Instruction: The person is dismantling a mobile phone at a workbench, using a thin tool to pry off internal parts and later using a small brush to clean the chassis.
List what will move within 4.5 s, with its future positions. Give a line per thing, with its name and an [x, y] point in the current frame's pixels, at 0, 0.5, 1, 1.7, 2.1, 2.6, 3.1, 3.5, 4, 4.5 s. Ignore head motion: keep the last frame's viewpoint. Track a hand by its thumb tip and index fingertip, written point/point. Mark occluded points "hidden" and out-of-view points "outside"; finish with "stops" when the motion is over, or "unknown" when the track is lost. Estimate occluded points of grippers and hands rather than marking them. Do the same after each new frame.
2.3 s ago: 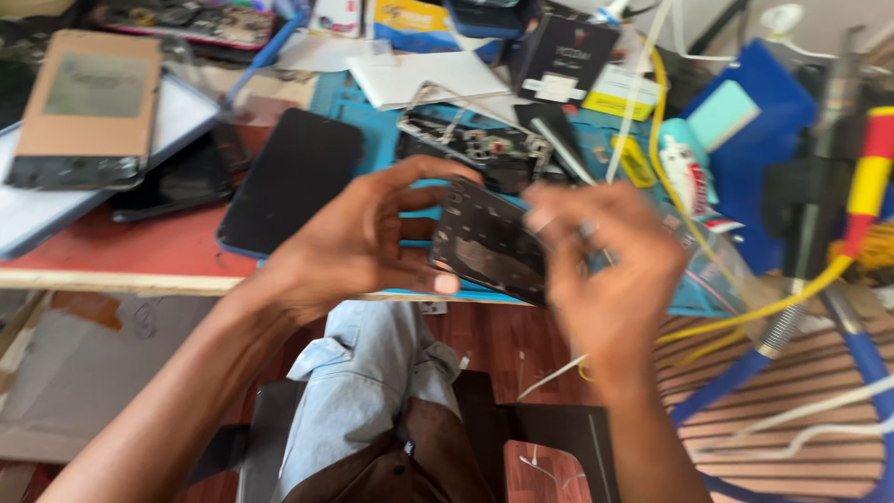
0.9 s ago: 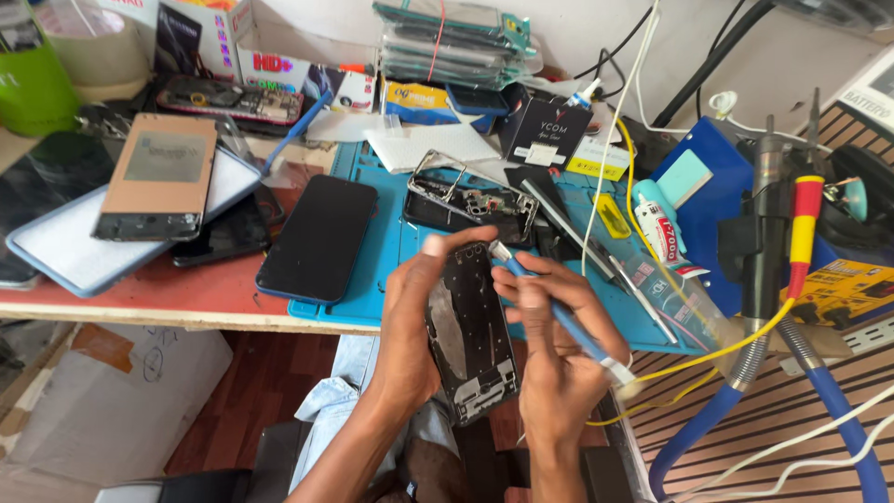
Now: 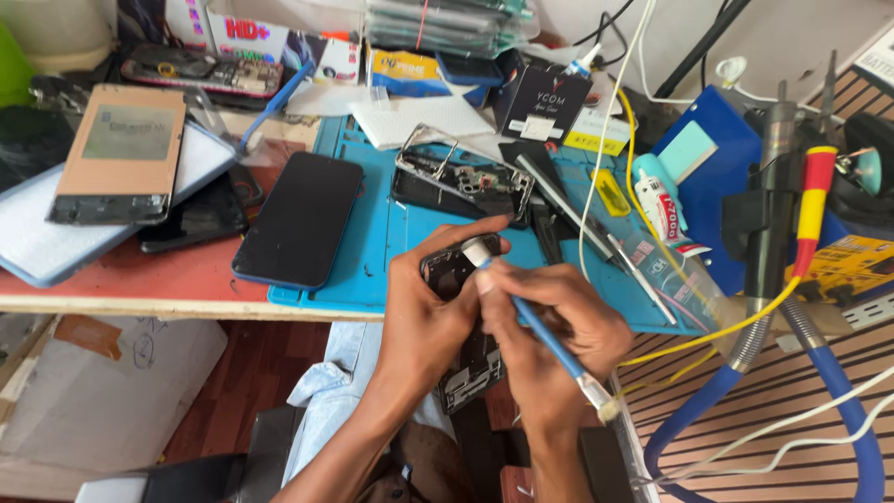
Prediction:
blue double-ended brush: [541, 328] [553, 321] [559, 313] [559, 303] [562, 308] [561, 307] [561, 319] [582, 299] stops
right hand: [489, 285]/[505, 275] [500, 275]/[514, 264] [507, 272]/[518, 263] [512, 260]/[522, 249] [510, 264]/[520, 256] [513, 264]/[526, 255] [508, 278]/[519, 269] [526, 260]/[533, 248] stops

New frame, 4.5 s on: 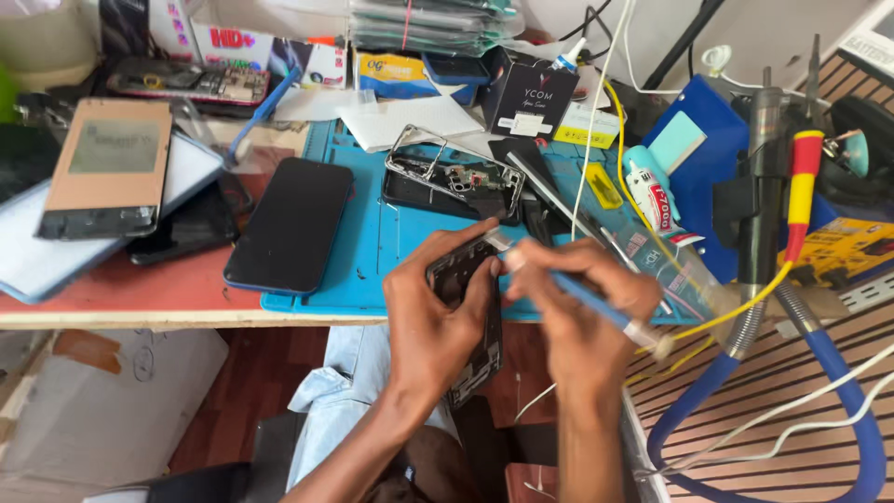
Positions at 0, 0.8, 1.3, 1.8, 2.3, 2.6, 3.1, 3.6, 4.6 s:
black phone chassis: [469, 319] [465, 313] [465, 311] [466, 317] [466, 315] [466, 315] [477, 333] [466, 325] [469, 343]
blue double-ended brush: [578, 292] [555, 306] [560, 299] [559, 303] [561, 302] [565, 295] [576, 305] [566, 299] [585, 364]
left hand: [489, 263]/[492, 219] [480, 264]/[488, 215] [484, 259]/[488, 214] [483, 260]/[489, 215] [485, 256]/[488, 212] [483, 265]/[484, 224] [495, 275]/[495, 236] [486, 268]/[482, 231] [444, 289]/[423, 207]
right hand: [517, 264]/[526, 246] [503, 276]/[512, 263] [505, 266]/[514, 262] [497, 269]/[507, 258] [500, 265]/[510, 255] [513, 264]/[520, 258] [520, 276]/[528, 266] [508, 269]/[516, 260] [567, 335]/[563, 320]

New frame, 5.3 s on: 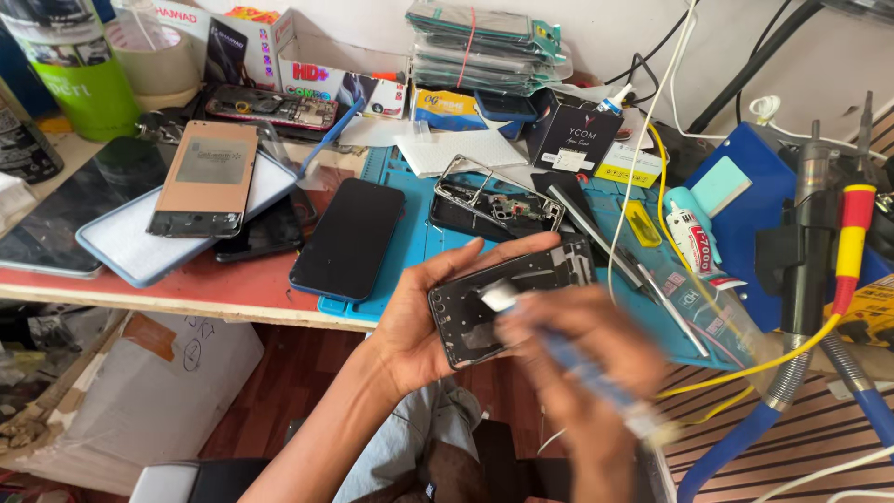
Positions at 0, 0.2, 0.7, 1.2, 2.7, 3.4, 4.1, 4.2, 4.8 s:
black phone chassis: [511, 300] [514, 300] [517, 285] [523, 293] [525, 290] [527, 275] [520, 277] [520, 280] [521, 291]
blue double-ended brush: [576, 363] [519, 376] [512, 370] [548, 350] [565, 337] [545, 352] [529, 363] [522, 361] [539, 347]
left hand: [478, 237]/[554, 240] [476, 229]/[557, 246] [453, 216]/[554, 249] [455, 221]/[550, 246] [461, 218]/[552, 233] [458, 217]/[545, 233] [446, 224]/[536, 239] [452, 211]/[552, 235] [460, 200]/[567, 237]
right hand: [510, 321]/[525, 305] [469, 333]/[476, 313] [463, 331]/[472, 321] [491, 312]/[499, 313] [509, 299]/[517, 300] [492, 319]/[498, 308] [488, 314]/[489, 312] [479, 326]/[482, 318] [506, 296]/[515, 282]

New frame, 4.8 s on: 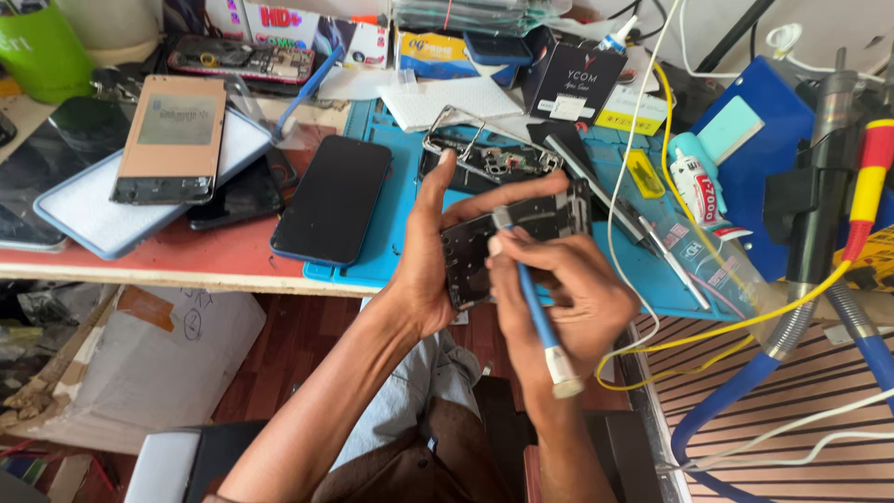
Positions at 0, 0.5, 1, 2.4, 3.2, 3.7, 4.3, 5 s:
black phone chassis: [514, 243] [515, 243] [522, 238] [517, 232] [512, 241] [520, 226] [522, 215] [526, 230]
blue double-ended brush: [534, 300] [529, 287] [531, 308] [501, 326] [509, 320] [508, 317] [536, 302] [535, 303]
left hand: [444, 146]/[563, 183] [429, 154]/[550, 191] [426, 140]/[559, 181] [439, 168]/[554, 203] [433, 180]/[539, 185] [438, 174]/[547, 183] [434, 143]/[564, 160] [442, 164]/[555, 176]
right hand: [499, 249]/[507, 234] [469, 258]/[474, 248] [483, 259]/[499, 243] [465, 277]/[477, 263] [473, 271]/[487, 258] [473, 268]/[487, 258] [498, 247]/[499, 262] [494, 253]/[506, 247]

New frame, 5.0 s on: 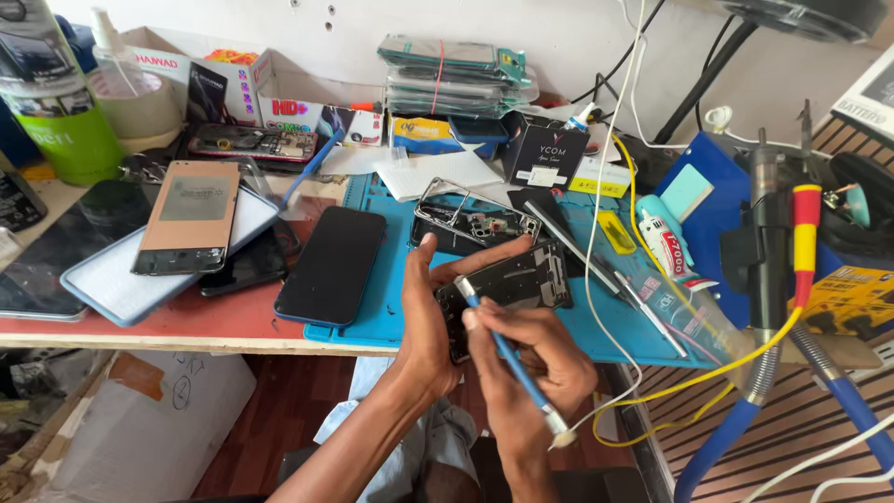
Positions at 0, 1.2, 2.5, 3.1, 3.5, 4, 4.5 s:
black phone chassis: [503, 293] [494, 294] [501, 299] [492, 313] [504, 318] [501, 316] [499, 304]
blue double-ended brush: [513, 361] [524, 361] [499, 387] [542, 357] [537, 374] [537, 377] [544, 351]
left hand: [427, 238]/[526, 246] [417, 253]/[510, 250] [414, 239]/[527, 260] [414, 253]/[510, 258] [433, 255]/[521, 264] [430, 252]/[521, 268] [456, 285]/[513, 265]
right hand: [474, 315]/[484, 310] [472, 340]/[481, 330] [457, 354]/[465, 340] [500, 318]/[509, 313] [499, 337]/[511, 332] [504, 338]/[513, 335] [502, 317]/[512, 314]

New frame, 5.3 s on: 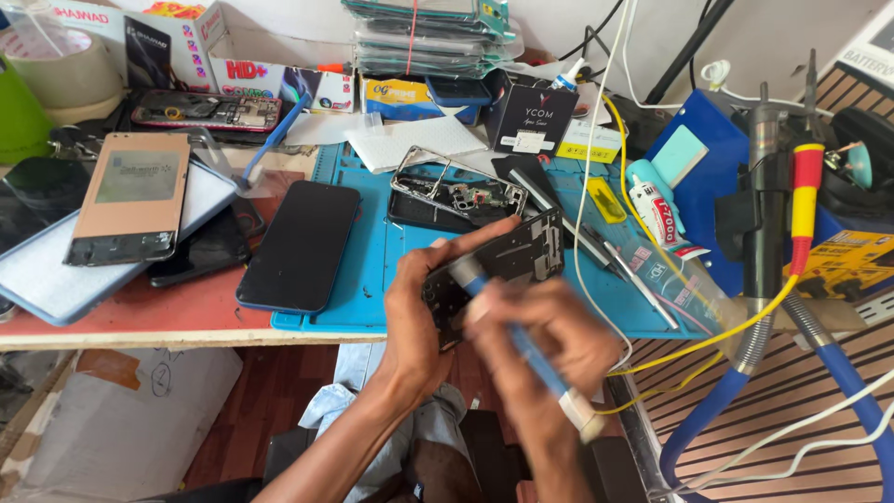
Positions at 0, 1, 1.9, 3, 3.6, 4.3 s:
black phone chassis: [493, 274] [485, 297] [476, 284] [466, 271] [470, 289] [465, 333]
blue double-ended brush: [525, 345] [544, 350] [578, 316] [521, 334] [594, 303] [603, 277]
left hand: [436, 239]/[512, 221] [426, 265]/[505, 239] [405, 253]/[485, 245] [404, 250]/[481, 225] [392, 248]/[485, 239] [403, 264]/[499, 233]
right hand: [481, 310]/[492, 305] [502, 312]/[507, 308] [534, 277]/[543, 269] [506, 277]/[511, 291] [551, 263]/[556, 262] [536, 248]/[540, 220]

